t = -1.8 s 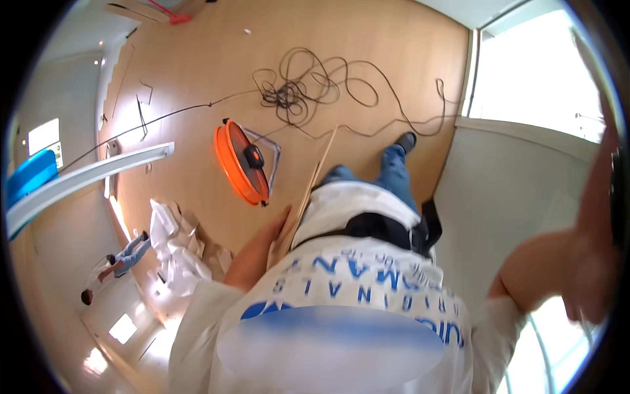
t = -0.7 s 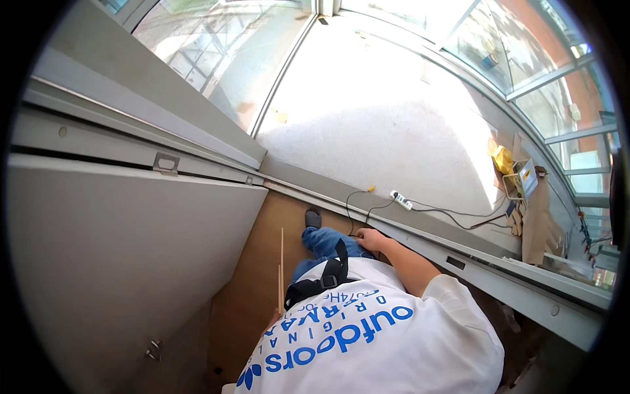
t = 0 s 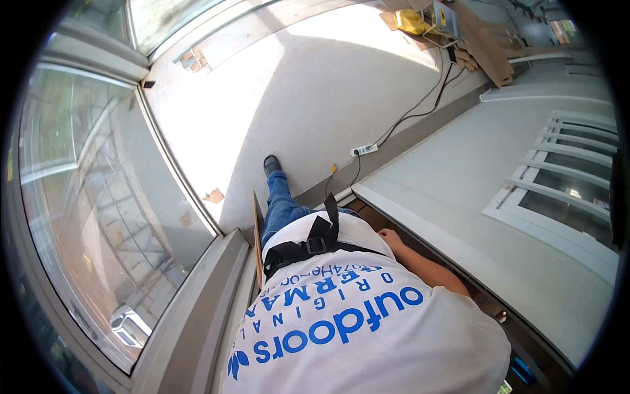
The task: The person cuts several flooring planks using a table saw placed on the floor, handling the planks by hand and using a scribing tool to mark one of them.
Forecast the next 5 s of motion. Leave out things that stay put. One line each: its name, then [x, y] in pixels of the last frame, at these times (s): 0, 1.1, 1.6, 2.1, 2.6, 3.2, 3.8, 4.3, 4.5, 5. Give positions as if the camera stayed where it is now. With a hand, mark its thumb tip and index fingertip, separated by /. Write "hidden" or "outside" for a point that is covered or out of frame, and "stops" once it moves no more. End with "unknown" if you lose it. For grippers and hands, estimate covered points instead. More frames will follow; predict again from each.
short wooden flooring plank: [259, 246] [303, 25] outside outside [378, 13] [376, 19] [374, 27] [377, 18] [383, 1] outside
long wooden flooring plank: [259, 238] outside outside outside outside [398, 6] [395, 10] [408, 1] stops
left hand: [244, 237]/[255, 243] [297, 16]/[292, 34] outside outside [374, 5]/[365, 9] [372, 13]/[364, 16] [375, 32]/[359, 30] [376, 18]/[371, 22] outside/[376, 2] outside
right hand: [374, 235]/[377, 238] [422, 49]/[422, 56] [438, 35]/[439, 42] [488, 44]/[488, 47] [467, 8]/[469, 9] [457, 13]/[458, 17] [459, 8]/[458, 8] [467, 24]/[469, 24] stops

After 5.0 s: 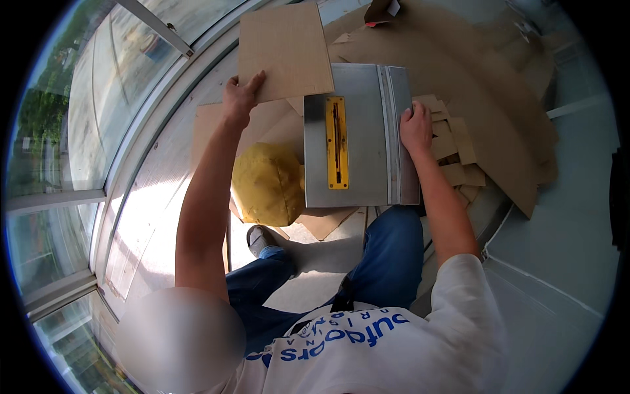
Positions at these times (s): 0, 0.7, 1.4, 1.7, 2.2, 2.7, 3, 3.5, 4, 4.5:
short wooden flooring plank: [285, 51] [315, 69] [312, 75] [311, 77] [312, 80] [310, 83] [311, 85] [311, 89] [313, 59] [312, 12]
left hand: [265, 71]/[248, 78] [303, 88]/[282, 84] [298, 93]/[280, 87] [297, 94]/[281, 90] [297, 95]/[280, 91] [297, 101]/[283, 98] [296, 103]/[284, 99] [297, 104]/[282, 100] [298, 79]/[286, 78] [291, 49]/[289, 44]
right hand: [409, 109]/[416, 102] [351, 94]/[350, 80] [348, 101]/[346, 87] [348, 103]/[346, 89] [350, 104]/[346, 91] [350, 108]/[346, 93] [350, 110]/[347, 96] [350, 112]/[347, 98] [368, 98]/[365, 89] [380, 80]/[378, 68]

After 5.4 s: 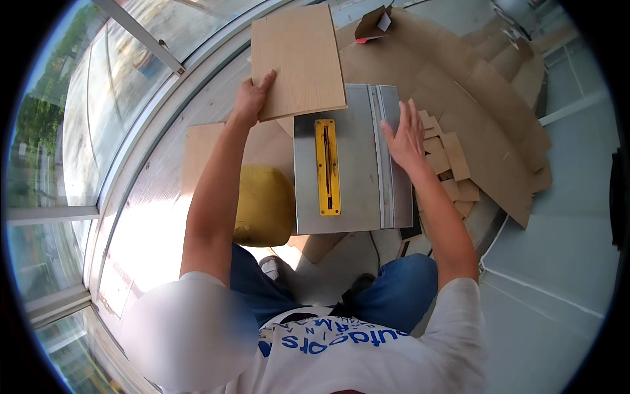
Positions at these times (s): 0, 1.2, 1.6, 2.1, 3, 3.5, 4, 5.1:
short wooden flooring plank: [297, 62] [303, 96] [302, 100] [304, 103] [309, 111] [306, 111] [305, 118] [302, 123]
left hand: [279, 74]/[267, 83] [293, 107]/[266, 102] [295, 109]/[269, 104] [295, 109]/[268, 104] [296, 108]/[263, 98] [296, 114]/[268, 107] [297, 126]/[270, 117] [297, 136]/[274, 129]
right hand: [390, 118]/[409, 99] [342, 118]/[342, 102] [345, 116]/[344, 101] [346, 116]/[344, 102] [348, 119]/[347, 104] [347, 123]/[346, 107] [349, 136]/[348, 120] [350, 149]/[348, 132]

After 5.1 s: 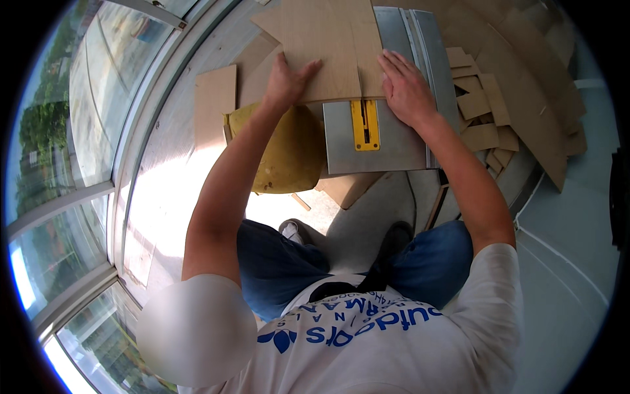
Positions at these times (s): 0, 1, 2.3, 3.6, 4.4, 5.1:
short wooden flooring plank: [328, 47] [329, 49] [329, 65] [323, 93] [279, 139] [316, 53]
narrow plank offcut strip: hidden hidden hidden [369, 112] [369, 226] [348, 222]
left hand: [323, 61]/[294, 58] [323, 66]/[294, 62] [321, 84]/[292, 79] [324, 122]/[295, 113] [277, 172]/[261, 161] [308, 49]/[287, 34]
right hand: [387, 75]/[383, 56] [388, 79]/[384, 60] [389, 99]/[386, 77] [392, 141]/[391, 116] [410, 226]/[422, 231] [374, 27]/[372, 20]

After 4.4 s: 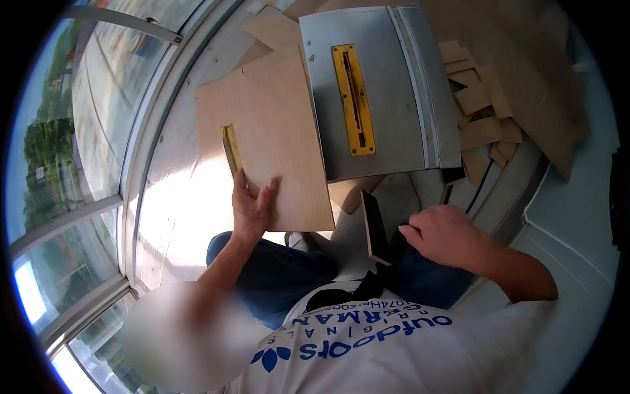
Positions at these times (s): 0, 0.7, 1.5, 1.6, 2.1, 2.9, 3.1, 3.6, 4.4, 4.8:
short wooden flooring plank: [276, 148] [308, 59] [314, 47] [315, 47] [311, 50] [314, 57] [311, 57] [312, 63] [312, 65] [314, 60]
narrow plank offcut strip: [374, 229] [353, 225] stops
left hand: [274, 180]/[259, 169] [299, 56]/[278, 43] [310, 36]/[288, 19] [304, 39]/[275, 19] [282, 61]/[244, 64] [286, 68]/[251, 72] [286, 70]/[247, 74] [288, 73]/[254, 79] stops
right hand: [410, 227]/[424, 231] [363, 27]/[360, 20] [376, 42]/[373, 32] [377, 42]/[373, 32] [377, 42]/[372, 31] [381, 47]/[375, 36] [381, 48]/[374, 36] stops

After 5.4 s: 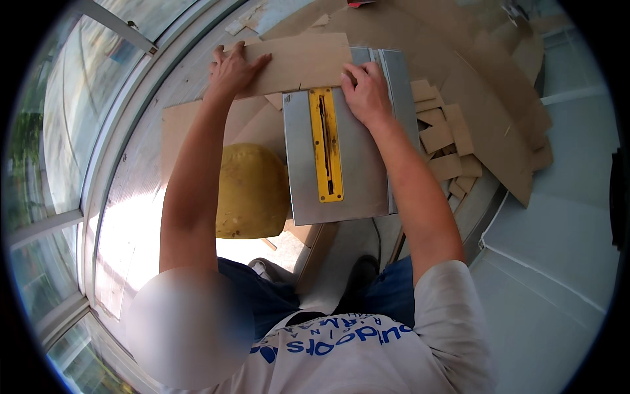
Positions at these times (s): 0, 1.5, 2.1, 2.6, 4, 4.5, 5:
short wooden flooring plank: [290, 63] [277, 119] [282, 128] [283, 136] [287, 145] [289, 154] [290, 165]
left hand: [267, 60]/[237, 43] [268, 102]/[240, 112] [270, 112]/[242, 123] [270, 120]/[241, 129] [271, 132]/[243, 142] [272, 142]/[246, 154] [273, 155]/[247, 167]
right hand: [344, 77]/[347, 66] [352, 82]/[348, 80] [354, 87]/[350, 83] [354, 92]/[350, 86] [355, 99]/[350, 94] [358, 108]/[352, 103] [358, 119]/[356, 113]

